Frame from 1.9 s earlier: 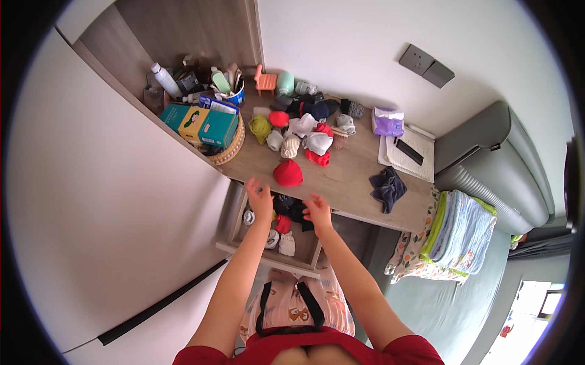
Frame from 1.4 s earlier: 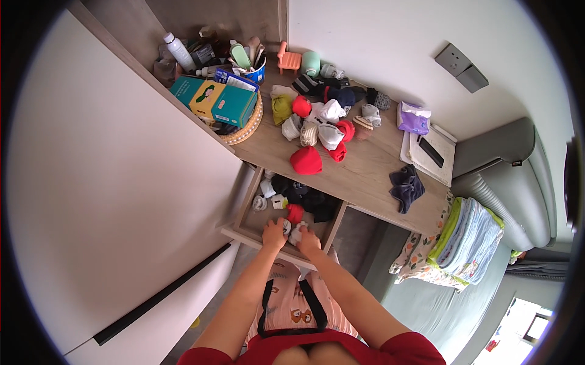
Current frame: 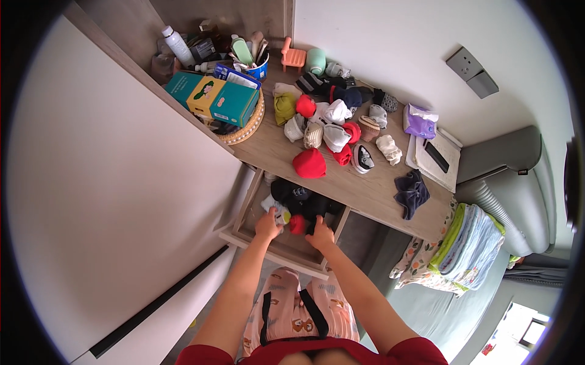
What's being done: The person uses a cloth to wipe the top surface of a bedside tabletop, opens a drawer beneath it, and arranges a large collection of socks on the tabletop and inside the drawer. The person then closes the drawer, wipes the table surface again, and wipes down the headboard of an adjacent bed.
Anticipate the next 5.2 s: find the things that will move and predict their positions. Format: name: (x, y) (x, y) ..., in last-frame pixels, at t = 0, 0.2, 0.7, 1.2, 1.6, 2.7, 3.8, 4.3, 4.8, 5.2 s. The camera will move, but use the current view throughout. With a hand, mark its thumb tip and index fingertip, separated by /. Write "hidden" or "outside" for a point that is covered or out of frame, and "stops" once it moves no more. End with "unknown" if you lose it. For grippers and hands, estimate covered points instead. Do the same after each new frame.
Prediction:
white and grey sock ball: (270, 204) (280, 224) (339, 110) (358, 78) stops
black sock ball: (311, 227) (313, 234) (359, 143) (378, 152) stops
white and yellow sock roll: (282, 215) (282, 215) (283, 224) (283, 228) (280, 211) (316, 93) hidden hidden hidden hidden
red sock bundle: (298, 224) (298, 224) (298, 224) (303, 226) (306, 228) (360, 136) stops
black socks with small logo: hidden hidden hidden hidden hidden (286, 231) (319, 96) stops
large dark navy sock bundle: hidden hidden hidden hidden hidden (306, 227) (331, 114) stops
pale grey-white socks: (276, 183) (276, 183) (276, 183) (276, 183) (276, 183) (276, 183) (276, 183) (276, 183) (280, 182) (272, 201)
charcoal ribbed sock roll: hidden hidden hidden hidden hidden hidden hidden hidden (298, 197) (300, 213)
left hand: (281, 226)/(275, 210) (282, 230)/(276, 218) (312, 140)/(308, 132) (283, 233)/(281, 216) (288, 219)/(278, 216) (288, 239)/(287, 232) (275, 199)/(269, 187) (287, 207)/(281, 199) (294, 197)/(286, 189) (279, 210)/(276, 212)
right hand: (309, 237)/(319, 214) (308, 240)/(323, 221) (376, 170)/(368, 166) (302, 249)/(299, 237) (308, 225)/(311, 220) (308, 237)/(308, 229) (303, 225)/(301, 200) (304, 216)/(304, 201) (291, 225)/(295, 211) (300, 231)/(304, 219)

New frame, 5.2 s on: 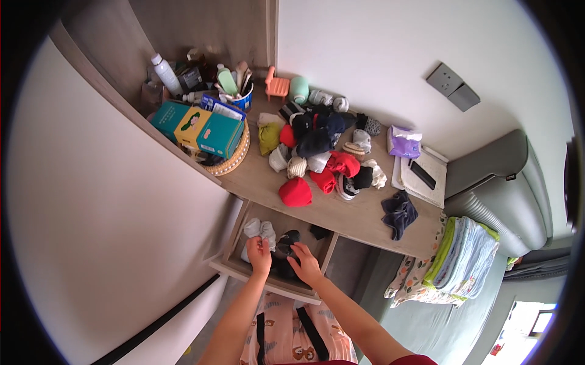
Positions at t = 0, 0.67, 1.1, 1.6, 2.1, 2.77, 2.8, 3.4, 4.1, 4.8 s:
pale grey-white socks: (260, 231) (262, 165) stops
charcoal ribbed sock roll: (288, 242) (283, 182) stops
black sock roll: (270, 249) (270, 249) (273, 263) (264, 251) (278, 236) (306, 171) stops
dark grey sock bundle: (319, 232) (317, 230) (316, 229) (310, 231) (303, 239) (331, 174) stops
light blue sock roll: (247, 254) (247, 254) (247, 254) (247, 254) (247, 254) (263, 248) (264, 247) (276, 242) (324, 201) (324, 201)
navy-black sock ball: hidden (297, 264) (297, 264) (297, 264) (297, 264) (297, 264) (297, 264) (303, 240) (346, 208) (346, 208)
loose black sock bundle: (302, 270) (302, 270) (302, 270) (302, 270) (302, 270) (302, 270) (302, 270) (302, 270) (303, 270) (379, 204)
left hand: (267, 239)/(265, 241) (264, 212)/(261, 203) (270, 266)/(268, 251) (268, 254)/(258, 249) (269, 233)/(264, 236) (270, 213)/(270, 208) (268, 220)/(267, 216) (270, 242)/(269, 239) (294, 270)/(302, 258) (370, 212)/(374, 203)
right hand: (289, 259)/(292, 247) (299, 226)/(301, 211) (308, 248)/(308, 229) (302, 250)/(303, 229) (300, 249)/(304, 239) (316, 229)/(315, 218) (310, 236)/(309, 227) (294, 251)/(303, 237) (338, 246)/(351, 232) (396, 222)/(409, 220)

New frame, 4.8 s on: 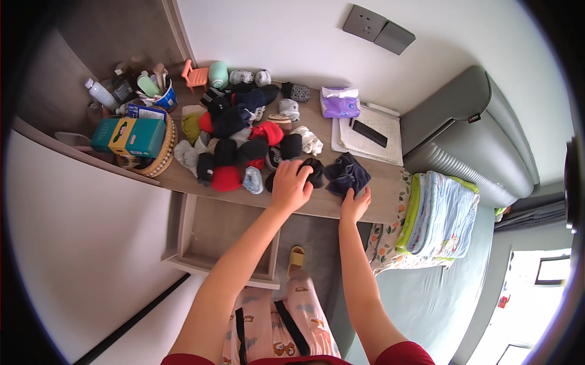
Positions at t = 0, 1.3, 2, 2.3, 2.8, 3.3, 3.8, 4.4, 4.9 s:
dark navy cloth: (346, 174) (220, 228) (250, 217) (209, 206) (235, 212) (256, 242) (200, 236) (261, 258) (278, 223)
left hand: (308, 182)/(309, 172) (229, 241)/(218, 225) (260, 230)/(257, 213) (219, 217)/(210, 200) (242, 226)/(240, 207) (255, 260)/(263, 243) (208, 241)/(206, 237) (259, 250)/(265, 249) (282, 229)/(272, 218)
right hand: (349, 189)/(365, 185) (266, 245)/(264, 230) (277, 246)/(281, 230) (276, 247)/(280, 230) (275, 247)/(278, 231) (276, 247)/(279, 231) (276, 247)/(277, 231) (276, 248)/(281, 231) (293, 257)/(299, 244)

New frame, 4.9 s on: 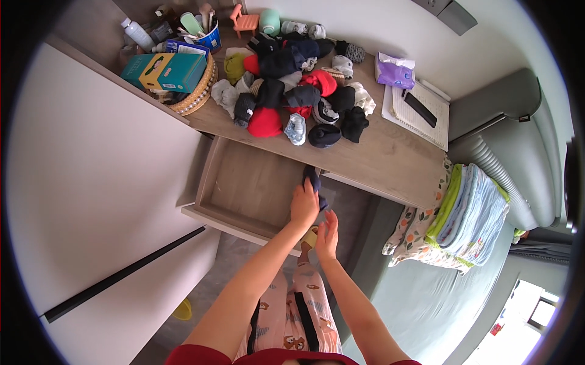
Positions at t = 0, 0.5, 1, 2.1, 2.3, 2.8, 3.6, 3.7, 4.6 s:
dark navy cloth: (313, 184) (281, 236) (235, 213) (218, 154) (212, 183) (217, 213) (198, 206) stops
left hand: (316, 192)/(307, 178) (276, 228)/(279, 226) (234, 212)/(234, 209) (222, 167)/(221, 146) (213, 200)/(206, 176) (230, 226)/(227, 216) (206, 214)/(208, 206) stops
right hand: (321, 224)/(331, 211) (298, 212)/(305, 197) (288, 218)/(292, 202) (292, 222)/(291, 208) (293, 220)/(292, 206) (289, 214)/(293, 201) (288, 234)/(289, 217) (289, 235)/(290, 217) (292, 231)/(291, 217)

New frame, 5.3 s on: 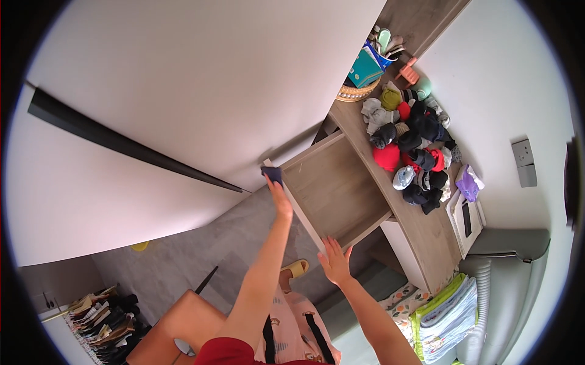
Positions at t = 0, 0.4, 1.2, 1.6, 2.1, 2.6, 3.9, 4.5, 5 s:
dark navy cloth: (272, 174) (293, 213) (277, 180) (293, 200) (292, 207) (326, 270) (347, 239) (366, 225) (340, 245)
left hand: (275, 181)/(265, 173) (286, 202)/(297, 196) (290, 189)/(270, 179) (304, 207)/(286, 199) (290, 201)/(303, 197) (313, 263)/(320, 259) (334, 236)/(334, 226) (334, 236)/(331, 228) (333, 235)/(328, 229)

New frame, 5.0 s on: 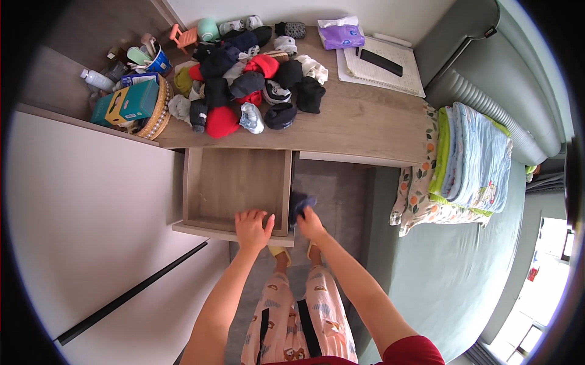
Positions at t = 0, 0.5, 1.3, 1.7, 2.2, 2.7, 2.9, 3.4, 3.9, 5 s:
dark navy cloth: (302, 205) (300, 216) (295, 204) (299, 164) (299, 213) (351, 128) (335, 106) (347, 112) stops
light blue sock roll: (251, 118) (251, 118) (251, 118) (251, 118) (251, 118) (251, 118) (251, 118) (255, 120) (245, 198) (230, 207)
navy-black sock ball: (281, 116) (281, 116) (281, 116) (281, 116) (281, 116) (281, 116) (281, 116) (275, 116) (262, 195) (262, 203)
left hand: (271, 217)/(264, 215) (273, 217)/(266, 216) (275, 217)/(268, 216) (277, 216)/(271, 216) (276, 214)/(273, 214) (251, 183)/(250, 176) (244, 156)/(240, 148) (266, 136)/(254, 118) (250, 201)/(237, 194) (233, 100)/(221, 79)
right hand: (297, 216)/(299, 214) (300, 231)/(298, 227) (288, 210)/(297, 213) (291, 167)/(300, 178) (295, 218)/(306, 221) (346, 134)/(362, 130) (335, 116)/(348, 97) (289, 132)/(280, 112) (275, 204)/(273, 186) (268, 106)/(250, 85)

